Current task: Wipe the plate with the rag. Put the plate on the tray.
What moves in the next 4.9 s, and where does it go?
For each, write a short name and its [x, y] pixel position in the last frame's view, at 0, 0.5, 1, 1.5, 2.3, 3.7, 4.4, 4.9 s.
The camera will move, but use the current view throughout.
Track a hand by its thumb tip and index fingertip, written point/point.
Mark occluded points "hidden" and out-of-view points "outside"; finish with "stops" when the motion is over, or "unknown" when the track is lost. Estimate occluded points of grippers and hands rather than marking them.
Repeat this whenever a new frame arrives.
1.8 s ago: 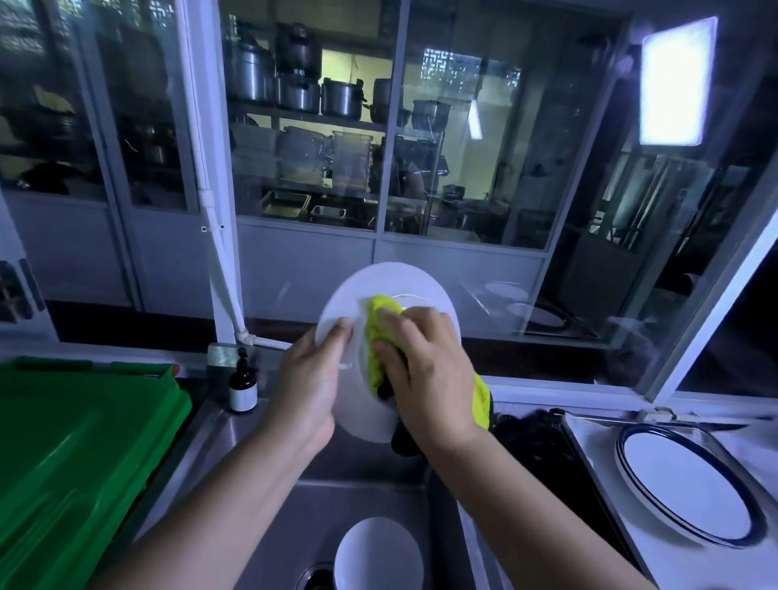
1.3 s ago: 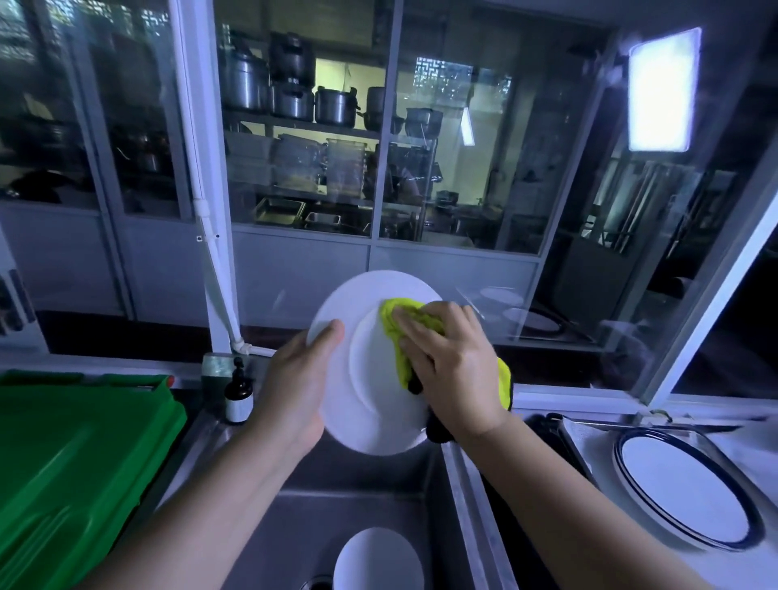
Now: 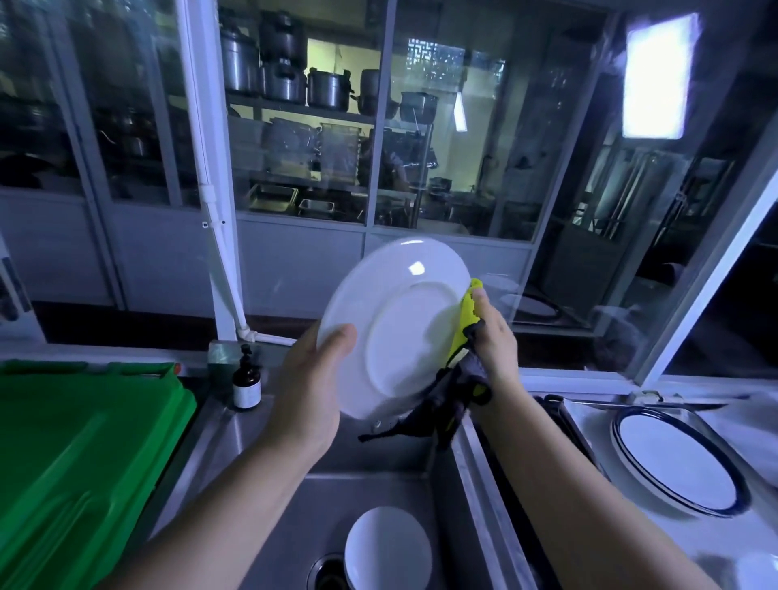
yellow and black rag: [455, 371] [449, 341] [431, 370] [431, 369] [355, 396] outside outside outside
white plate: [395, 328] [387, 358] [380, 299] [355, 337] [351, 351] [759, 493] outside outside
left hand: [359, 334]/[372, 318] [379, 311]/[373, 332] [322, 295]/[336, 286] [300, 290]/[313, 287] [273, 319]/[297, 328] outside outside outside
right hand: [474, 288]/[462, 312] [421, 276]/[432, 282] [460, 296]/[447, 325] [426, 296]/[434, 285] [331, 403]/[323, 375] outside outside outside

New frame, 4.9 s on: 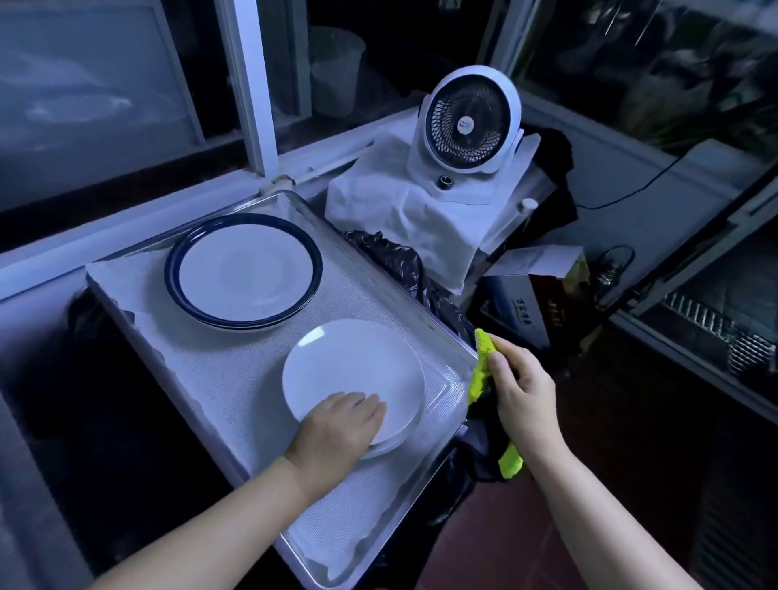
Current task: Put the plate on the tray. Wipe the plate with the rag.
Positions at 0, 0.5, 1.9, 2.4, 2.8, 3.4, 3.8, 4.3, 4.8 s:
yellow and black rag: [487, 408] [438, 395] [334, 454] outside outside outside outside outside outside
left hand: [365, 415]/[377, 407] [395, 485]/[382, 432] [216, 503]/[189, 445] outside outside outside outside outside unknown
right hand: [490, 353]/[482, 335] [427, 342]/[417, 329] [293, 472]/[257, 449] outside outside outside outside outside unknown

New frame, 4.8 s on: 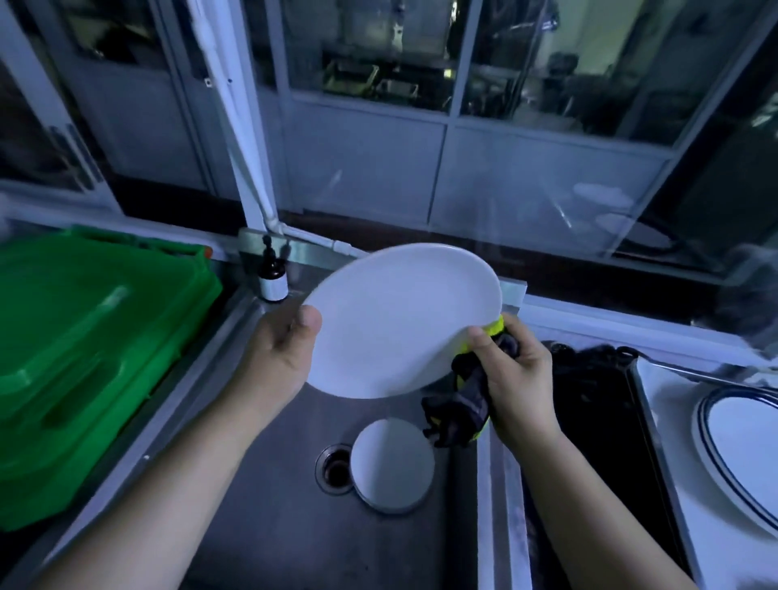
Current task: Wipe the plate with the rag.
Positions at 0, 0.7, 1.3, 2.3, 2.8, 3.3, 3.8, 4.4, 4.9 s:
yellow and black rag: [467, 389] [489, 230] [376, 215] [325, 194] [364, 320] [360, 263] [365, 297] [432, 253] [412, 300]
white plate: [399, 320] [362, 272] [287, 230] [289, 266] [291, 245] [289, 297] [293, 181] [329, 266] [335, 197]
left hand: [309, 304]/[327, 328] [248, 200]/[288, 255] [150, 119]/[187, 216] [162, 154]/[208, 223] [136, 225]/[190, 269] [275, 172]/[178, 215] [84, 118]/[142, 231] [284, 121]/[200, 178] [159, 107]/[214, 223]
right hand: [469, 330]/[468, 320] [393, 206]/[432, 142] [344, 211]/[331, 146] [247, 121]/[246, 41] [391, 229]/[399, 236] [298, 198]/[312, 132] [414, 187]/[424, 191] [369, 169]/[394, 113] [443, 206]/[459, 208]

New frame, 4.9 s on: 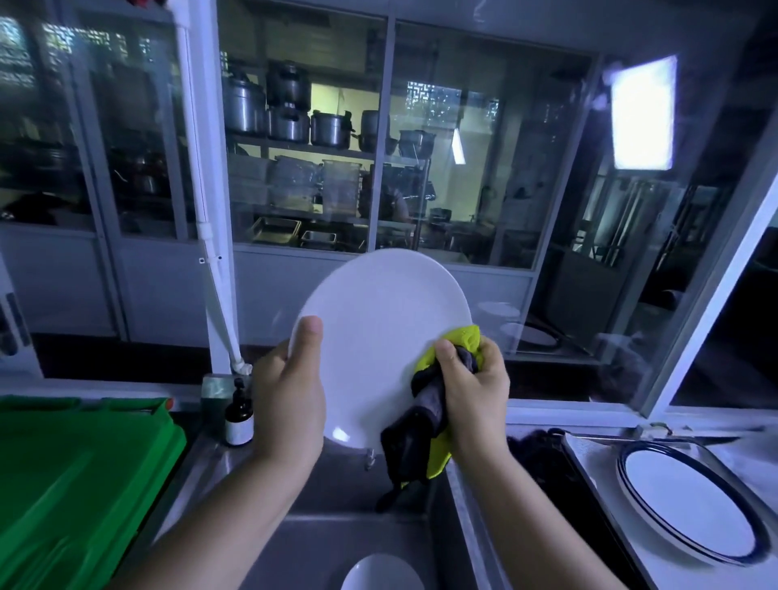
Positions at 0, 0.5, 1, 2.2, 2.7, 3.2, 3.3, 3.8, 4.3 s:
yellow and black rag: [432, 408] [446, 335] [399, 391] [420, 386] [423, 397] [402, 380] [412, 388] [395, 376] [419, 362]
white plate: [381, 349] [387, 374] [353, 341] [351, 355] [364, 323] [352, 336] [349, 340] [360, 356] [376, 394]
left hand: [308, 319]/[312, 376] [328, 321]/[339, 384] [258, 291]/[297, 329] [334, 313]/[346, 335] [316, 319]/[328, 310] [288, 297]/[308, 316] [290, 299]/[306, 326] [311, 313]/[332, 323] [370, 347]/[371, 362]
right hand: [439, 345]/[450, 345] [395, 321]/[416, 279] [370, 419]/[346, 398] [426, 382]/[402, 363] [408, 377]/[427, 326] [368, 399]/[348, 371] [400, 387]/[380, 362] [362, 403]/[344, 374] [366, 306]/[356, 292]

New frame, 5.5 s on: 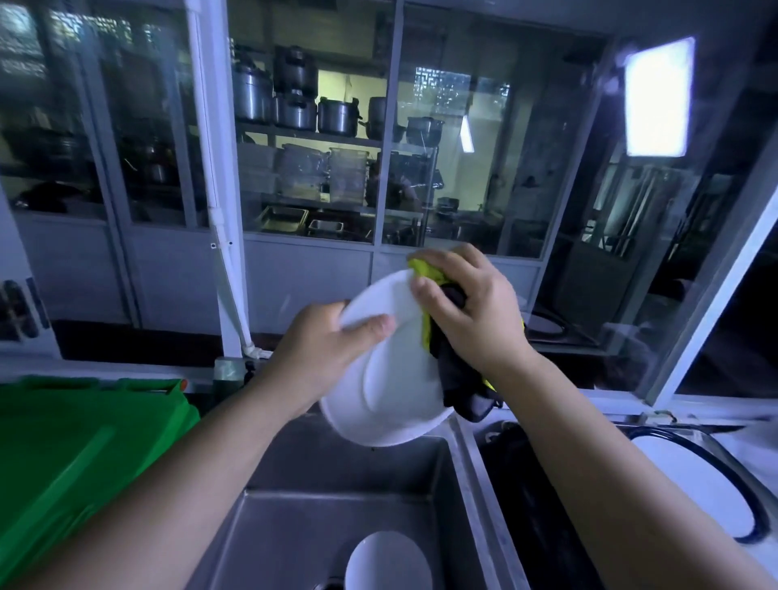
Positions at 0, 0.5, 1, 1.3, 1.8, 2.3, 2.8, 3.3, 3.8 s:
yellow and black rag: [452, 350] [417, 384] [455, 367] [455, 361] [473, 369] [501, 386] [499, 396] [499, 387] [500, 424]
white plate: [389, 358] [401, 298] [383, 358] [397, 372] [412, 337] [434, 344] [427, 336] [415, 364] [452, 444]
left hand: [391, 317]/[385, 327] [378, 300]/[388, 299] [356, 308]/[372, 323] [394, 319]/[400, 325] [371, 298]/[392, 298] [405, 305]/[410, 301] [389, 329]/[427, 348] [373, 329]/[385, 326] [453, 397]/[450, 414]
right hand: [418, 274]/[412, 256] [450, 302]/[439, 311] [436, 285]/[432, 275] [418, 283]/[406, 259] [466, 342]/[489, 305] [472, 400]/[446, 377] [446, 409]/[429, 384] [497, 339]/[491, 304] [461, 356]/[447, 351]

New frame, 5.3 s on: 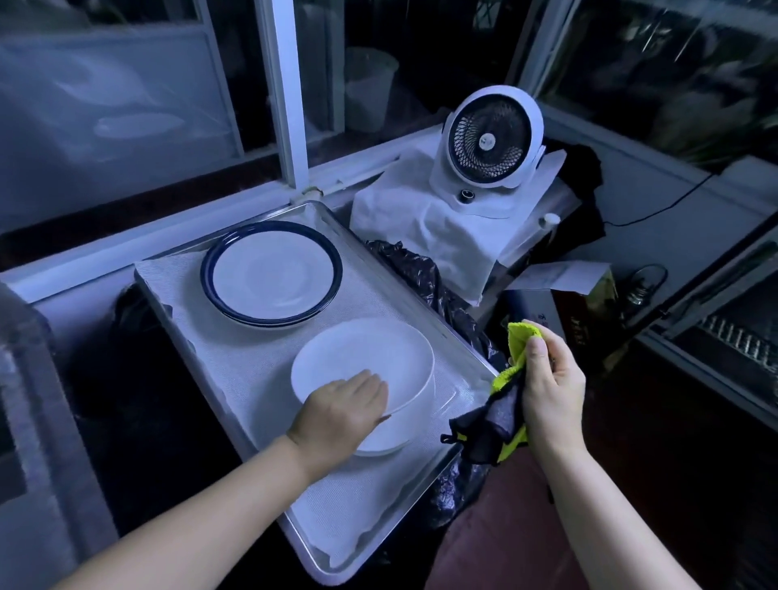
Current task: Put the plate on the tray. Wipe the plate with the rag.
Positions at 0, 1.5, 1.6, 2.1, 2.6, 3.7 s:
yellow and black rag: [503, 401] [373, 365] [371, 371] [422, 411] [87, 424] outside
white plate: [362, 367] [369, 382] [369, 382] [369, 382] [369, 382] hidden
left hand: [380, 394]/[379, 390] [332, 466]/[291, 399] [333, 460]/[285, 391] [331, 466]/[288, 401] [38, 522]/[2, 486] outside
right hand: [531, 339]/[522, 325] [313, 378]/[301, 346] [312, 398]/[299, 365] [388, 453]/[358, 432] [100, 458]/[52, 388] outside

